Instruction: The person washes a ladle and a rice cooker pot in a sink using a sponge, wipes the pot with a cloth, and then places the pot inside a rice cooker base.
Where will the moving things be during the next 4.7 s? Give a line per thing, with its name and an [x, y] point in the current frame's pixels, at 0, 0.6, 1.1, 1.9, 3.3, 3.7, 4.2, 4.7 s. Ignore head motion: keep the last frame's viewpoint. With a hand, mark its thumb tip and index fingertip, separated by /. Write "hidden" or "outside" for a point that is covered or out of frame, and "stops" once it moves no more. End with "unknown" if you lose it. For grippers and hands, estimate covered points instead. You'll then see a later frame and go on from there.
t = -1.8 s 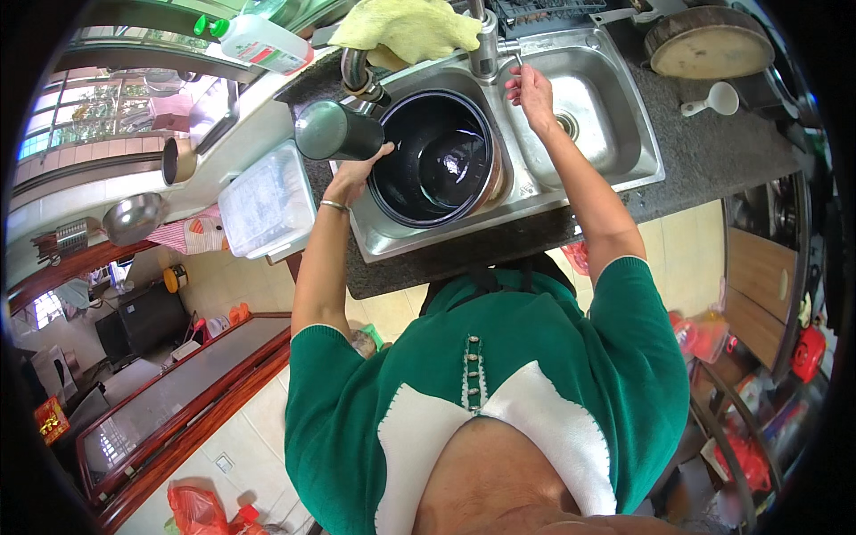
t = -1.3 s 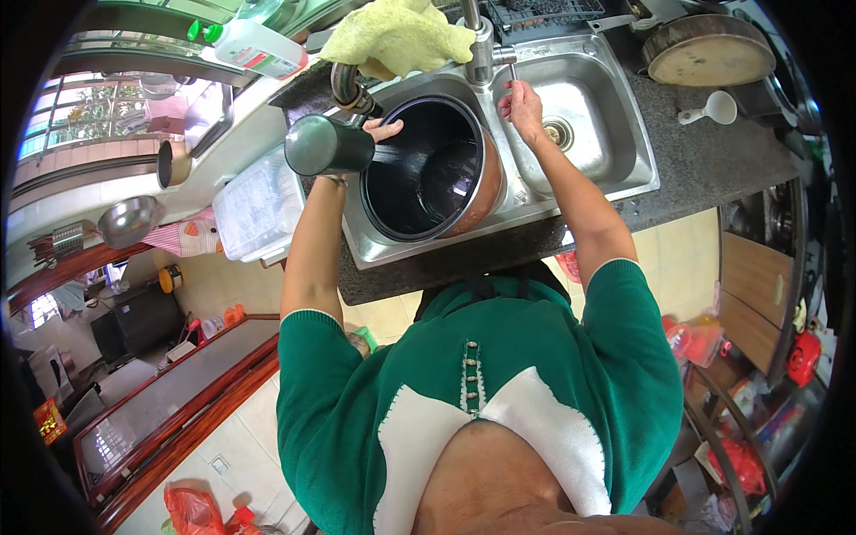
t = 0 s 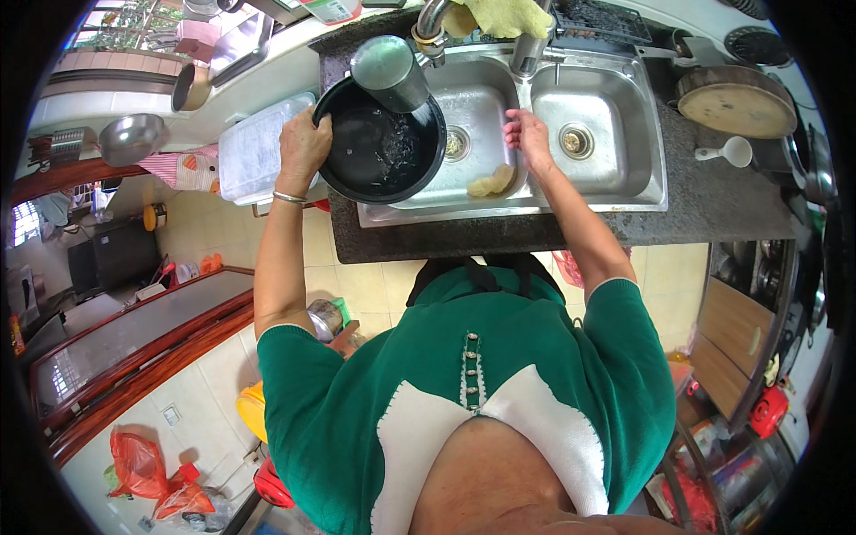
copper rice cooker pot with black interior: [380, 139] [402, 90] [408, 76] [446, 134] [402, 118] [406, 124] [450, 121] [428, 154]
left hand: [326, 115]/[320, 115] [350, 113]/[333, 100] [405, 106]/[393, 100] [418, 75]/[417, 81] [360, 146]/[357, 135] [388, 159]/[355, 129] [413, 148]/[381, 117] [393, 171]/[358, 140]
right hand: [521, 111]/[506, 115] [453, 131]/[447, 132] [467, 100]/[481, 77] [489, 137]/[496, 144] [464, 127]/[452, 137] [458, 123]/[445, 126] [483, 114]/[462, 109] [464, 121]/[447, 123]

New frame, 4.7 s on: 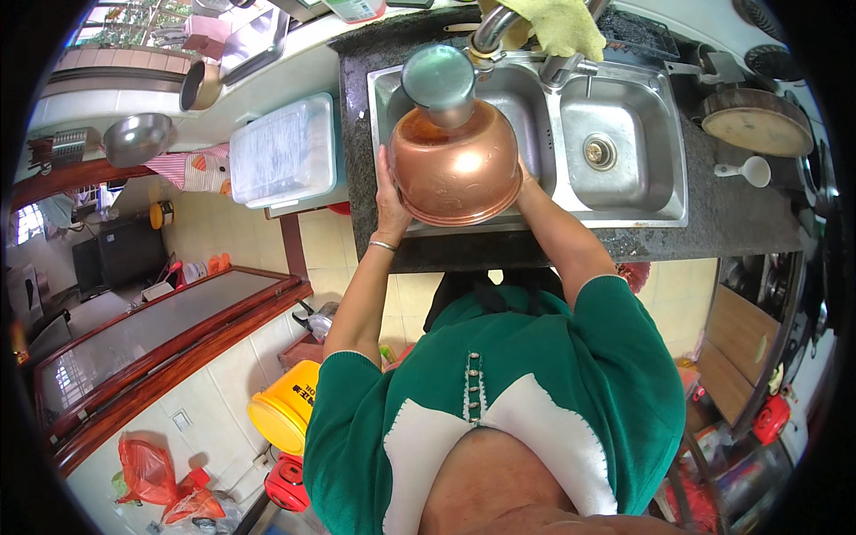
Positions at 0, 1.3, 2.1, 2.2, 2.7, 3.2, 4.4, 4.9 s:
copper rice cooker pot with black interior: [455, 163] [382, 186] [369, 173] [364, 176] [370, 180] [406, 195] [399, 204] [442, 203]
yellowish sponge: hidden [460, 151] [458, 130] [470, 133] [469, 165] [502, 118] [438, 37] [438, 37]
left hand: [421, 181]/[384, 149] [367, 216]/[351, 207] [363, 209]/[359, 197] [361, 211]/[358, 199] [364, 213]/[362, 202] [375, 224]/[369, 211] [383, 239]/[370, 227] [395, 216]/[388, 199]
right hand: [489, 130]/[471, 130] [465, 151]/[455, 144] [482, 99]/[462, 96] [482, 104]/[462, 104] [478, 155]/[455, 153] [515, 99]/[503, 100] [453, 117]/[455, 104] [587, 95]/[595, 88]

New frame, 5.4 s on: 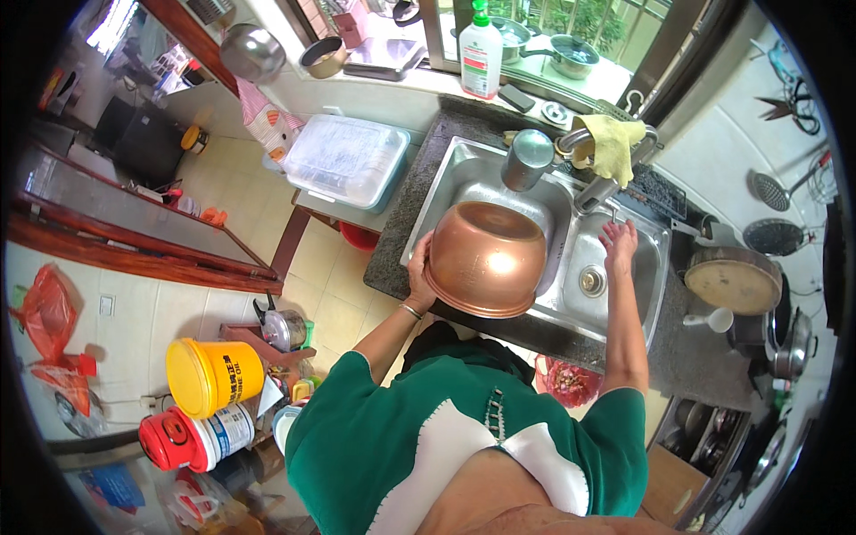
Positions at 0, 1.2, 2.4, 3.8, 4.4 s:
copper rice cooker pot with black interior: [486, 258] [546, 274] [541, 280] [556, 267] [624, 330]
left hand: [447, 254]/[436, 231] [476, 263]/[478, 232] [492, 284]/[480, 256] [537, 311]/[551, 316] [610, 347]/[630, 351]
right hand: [622, 224]/[626, 220] [594, 267]/[583, 256] [578, 264]/[559, 259] [600, 417]/[592, 407] [615, 502]/[614, 496]

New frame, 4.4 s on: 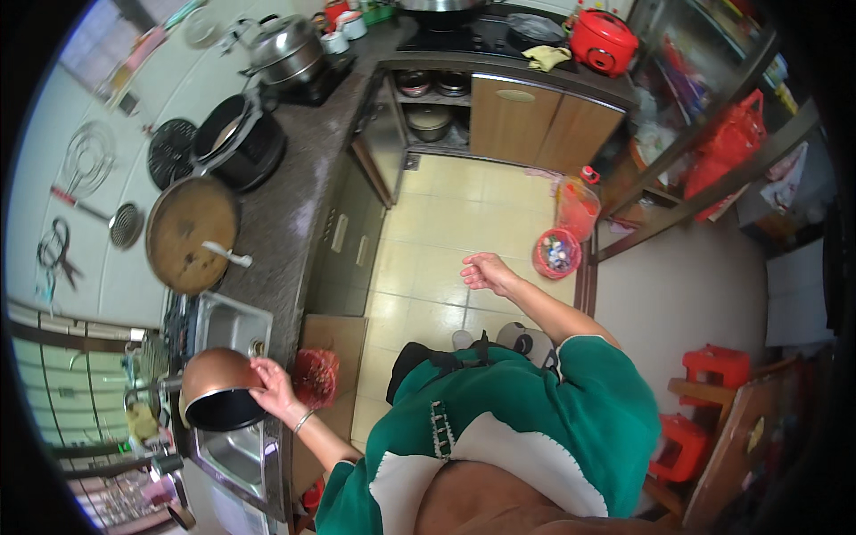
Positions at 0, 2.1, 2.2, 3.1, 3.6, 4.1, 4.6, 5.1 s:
copper rice cooker pot with black interior: [223, 389] [383, 125] [378, 131] [398, 141] [394, 122] [427, 108] [419, 132] [415, 145]
yellow wiping cloth: [546, 56] [431, 56] [417, 56] [394, 69] [452, 77] [456, 156] [477, 152] [451, 109]
left hand: [245, 388]/[248, 361] [404, 149]/[412, 145] [404, 152]/[412, 148] [379, 193]/[378, 188] [383, 144]/[395, 141] [409, 112]/[402, 118] [392, 151]/[376, 143] [383, 171]/[377, 159]
right hand: [470, 260]/[463, 262] [438, 74]/[429, 71] [429, 81]/[419, 76] [398, 101]/[385, 87] [433, 78]/[413, 86] [449, 125]/[436, 121] [464, 121]/[451, 123] [447, 105]/[435, 111]

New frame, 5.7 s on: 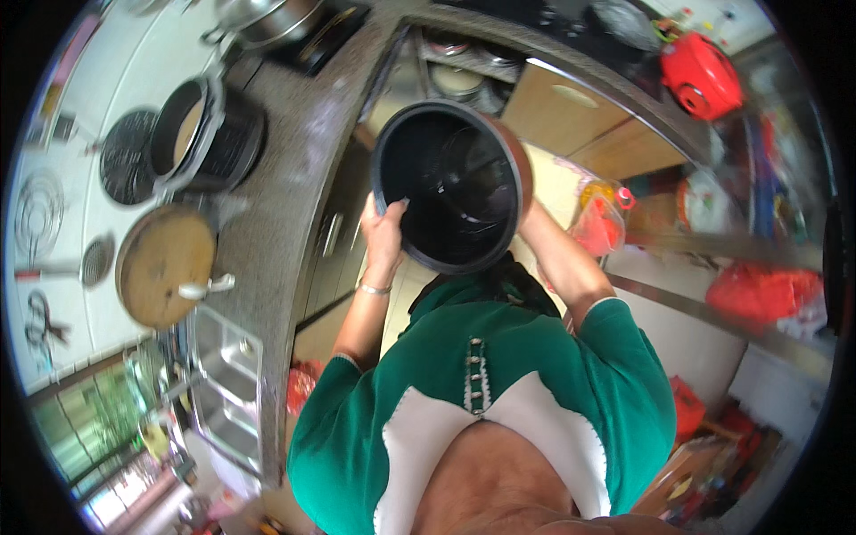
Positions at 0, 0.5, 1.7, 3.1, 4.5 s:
copper rice cooker pot with black interior: [451, 186] [406, 149] [567, 9] outside [708, 59]
yellow wiping cloth: [509, 172] [528, 180] [618, 66] stops
red rice cooker lid: [709, 68] [709, 68] [709, 68] [712, 55] [749, 81]
left hand: [399, 205]/[395, 190] [375, 172]/[366, 158] outside outside [696, 36]/[690, 37]
right hand: [483, 139]/[460, 142] [541, 148]/[525, 153] [685, 37]/[689, 26] [709, 30]/[709, 41] [772, 78]/[761, 72]

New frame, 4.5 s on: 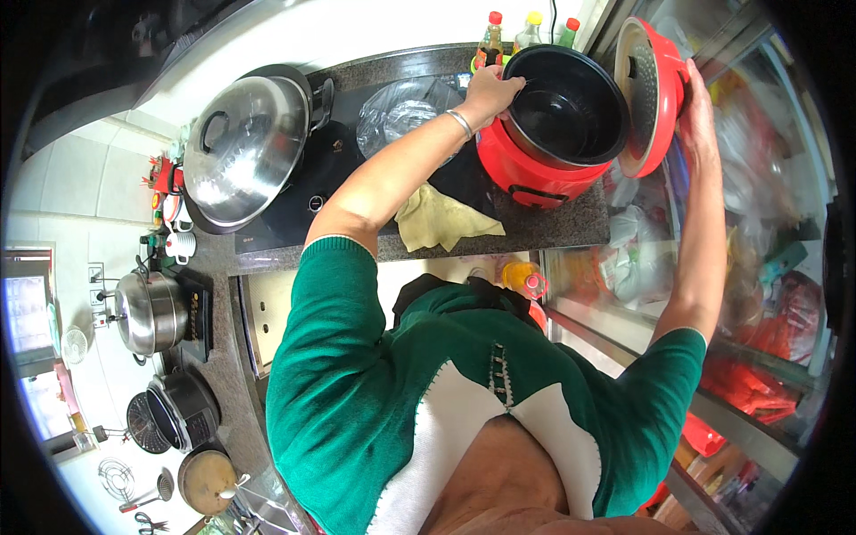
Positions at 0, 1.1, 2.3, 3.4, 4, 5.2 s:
white plastic ladle: [231, 490] [231, 490] hidden [233, 491] [259, 365] [463, 162]
red rice cooker lid: [649, 96] [633, 91] [541, 133] [547, 122] stops
left hand: [526, 82]/[519, 85] [516, 102]/[509, 94] [373, 404]/[375, 402] [235, 485]/[240, 490] [259, 384]/[259, 378] [460, 182]/[457, 173]
right hand: [691, 65]/[668, 59] [673, 56]/[651, 53] [545, 76]/[546, 64] [369, 262]/[369, 249] [389, 330]/[384, 322] [491, 286]/[490, 282]

